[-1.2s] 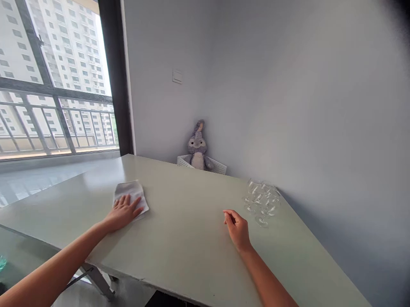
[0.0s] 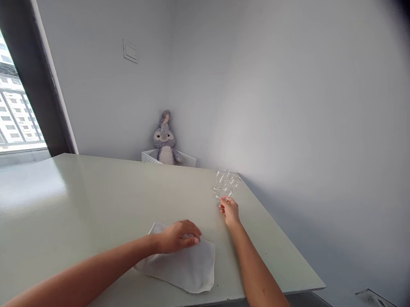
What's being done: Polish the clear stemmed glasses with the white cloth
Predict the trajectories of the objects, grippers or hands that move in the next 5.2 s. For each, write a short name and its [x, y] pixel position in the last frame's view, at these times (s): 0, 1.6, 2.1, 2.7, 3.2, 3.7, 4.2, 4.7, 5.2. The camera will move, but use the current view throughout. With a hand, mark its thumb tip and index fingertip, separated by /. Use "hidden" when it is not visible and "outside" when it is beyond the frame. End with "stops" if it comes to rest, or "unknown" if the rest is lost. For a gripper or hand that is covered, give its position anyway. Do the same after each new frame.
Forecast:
white cloth: [179, 261] [157, 255] stops
clear stemmed glass: hidden hidden hidden hidden [219, 182] [193, 179] [142, 177] [137, 180] [137, 180]
clear stemmed glass: [220, 194] [169, 194] [138, 183] [114, 183] stops
left hand: [197, 240]/[201, 243] [173, 210]/[172, 199] [143, 190]/[144, 187] [121, 189]/[108, 183] [121, 191]/[101, 184] [122, 188]/[108, 183] [120, 188]/[114, 184] stops

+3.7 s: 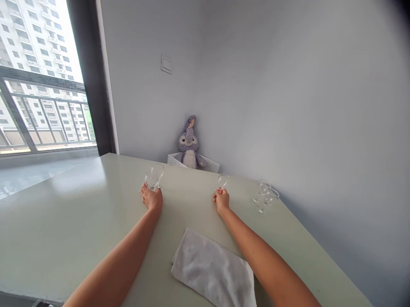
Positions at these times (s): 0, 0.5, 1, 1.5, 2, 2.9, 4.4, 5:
white cloth: [213, 269] [213, 269] [213, 269] [213, 269] [213, 269] [213, 269] [213, 269] [201, 227]
clear stemmed glass: hidden hidden hidden [252, 199] [175, 189] [168, 188] hidden hidden
clear stemmed glass: [222, 186] [174, 180] [169, 182] [169, 182] hidden hidden hidden hidden
left hand: [156, 189]/[146, 183] [155, 188]/[150, 184] [157, 189]/[149, 183] [156, 189]/[149, 183] [152, 193]/[147, 184] [153, 192]/[148, 183] [143, 201]/[137, 193] [146, 201]/[141, 192]
right hand: [216, 192]/[217, 188] [171, 190]/[171, 185] [236, 208]/[239, 205] [241, 201]/[244, 200] [171, 199]/[171, 195] [238, 198]/[243, 196] [176, 213]/[174, 203] [200, 244]/[192, 225]

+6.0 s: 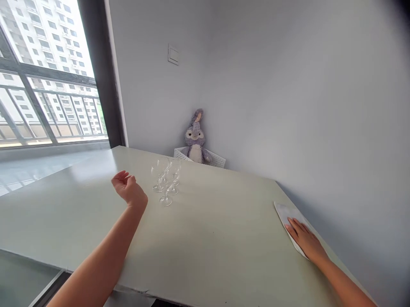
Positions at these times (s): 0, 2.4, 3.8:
white cloth: [291, 227] [259, 243] [234, 201]
clear stemmed glass: [167, 189] hidden [205, 187]
left hand: [135, 179]/[128, 174] [116, 190]/[142, 203] [200, 181]/[200, 186]
right hand: [287, 228]/[290, 220] [257, 257]/[254, 238] [247, 194]/[239, 191]

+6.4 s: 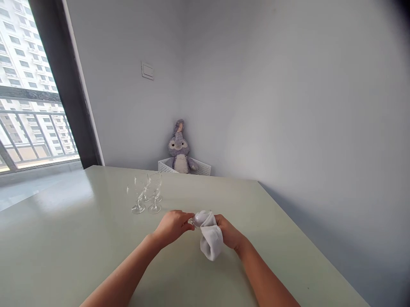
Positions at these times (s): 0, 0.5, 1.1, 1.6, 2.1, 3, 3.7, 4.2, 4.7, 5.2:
white cloth: [209, 235] [207, 232] [220, 215] [199, 223] [197, 230] [194, 241] [192, 248] [192, 248] [192, 248] [190, 244]
clear stemmed glass: [196, 220] [195, 220] [195, 219] [197, 221] [200, 212] [184, 211] [198, 220] [241, 194] [246, 193] [246, 193]
left hand: [193, 226]/[192, 225] [197, 226]/[190, 225] [194, 221]/[191, 231] [190, 233]/[193, 239] [195, 223]/[197, 222] [187, 206]/[182, 201] [203, 229]/[194, 205] [190, 215]/[188, 208] [160, 204]/[154, 205] [161, 199]/[148, 196]
right hand: [206, 229]/[209, 232] [204, 223]/[202, 227] [219, 218]/[220, 221] [197, 223]/[194, 218] unknown

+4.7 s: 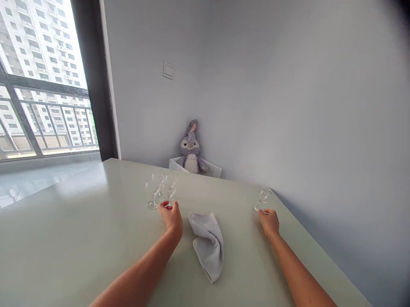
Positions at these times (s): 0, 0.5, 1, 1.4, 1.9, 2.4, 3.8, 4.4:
white cloth: [208, 245] [208, 246] [217, 244] [227, 229] [215, 242] [222, 237] [224, 222] [220, 216]
clear stemmed glass: [168, 194] [169, 193] [178, 194] [197, 202] [198, 210] [208, 214] [213, 217] [202, 215]
left hand: [175, 202]/[169, 203] [176, 197]/[163, 193] [186, 201]/[178, 196] [196, 209]/[192, 198] [203, 220]/[207, 205] [213, 223]/[213, 208] [214, 223]/[213, 212] [204, 221]/[204, 202]
right hand: [259, 209]/[262, 209] [215, 219]/[217, 225] [214, 228]/[216, 233] [236, 214]/[232, 220] [211, 234]/[207, 231] [223, 221]/[216, 224] [225, 230]/[219, 229] [213, 235]/[208, 219]

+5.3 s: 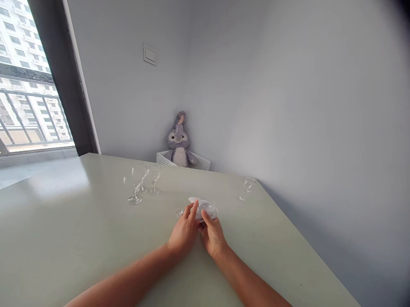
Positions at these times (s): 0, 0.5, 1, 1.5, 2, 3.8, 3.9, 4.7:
white cloth: [203, 210] [211, 204] [199, 212] [178, 229] [183, 232] [182, 226] [186, 226] [194, 216]
clear stemmed glass: [194, 211] [209, 205] [188, 207] [171, 192] [196, 211] [237, 191] stops
clear stemmed glass: [154, 179] [154, 179] [154, 179] [154, 179] [154, 179] [154, 179] [153, 179] [186, 192]
left hand: [194, 221]/[198, 201] [201, 218]/[195, 198] [182, 196]/[187, 198] [163, 185]/[164, 185] [200, 220]/[197, 199] [160, 187]/[150, 181] [161, 184]/[153, 179] [191, 201]/[188, 186]
right hand: [204, 210]/[199, 206] [204, 213]/[208, 203] [194, 224]/[190, 214] [187, 243]/[186, 222] [205, 214]/[205, 219] [178, 242]/[180, 230] [184, 235]/[184, 234] [201, 214]/[197, 206]

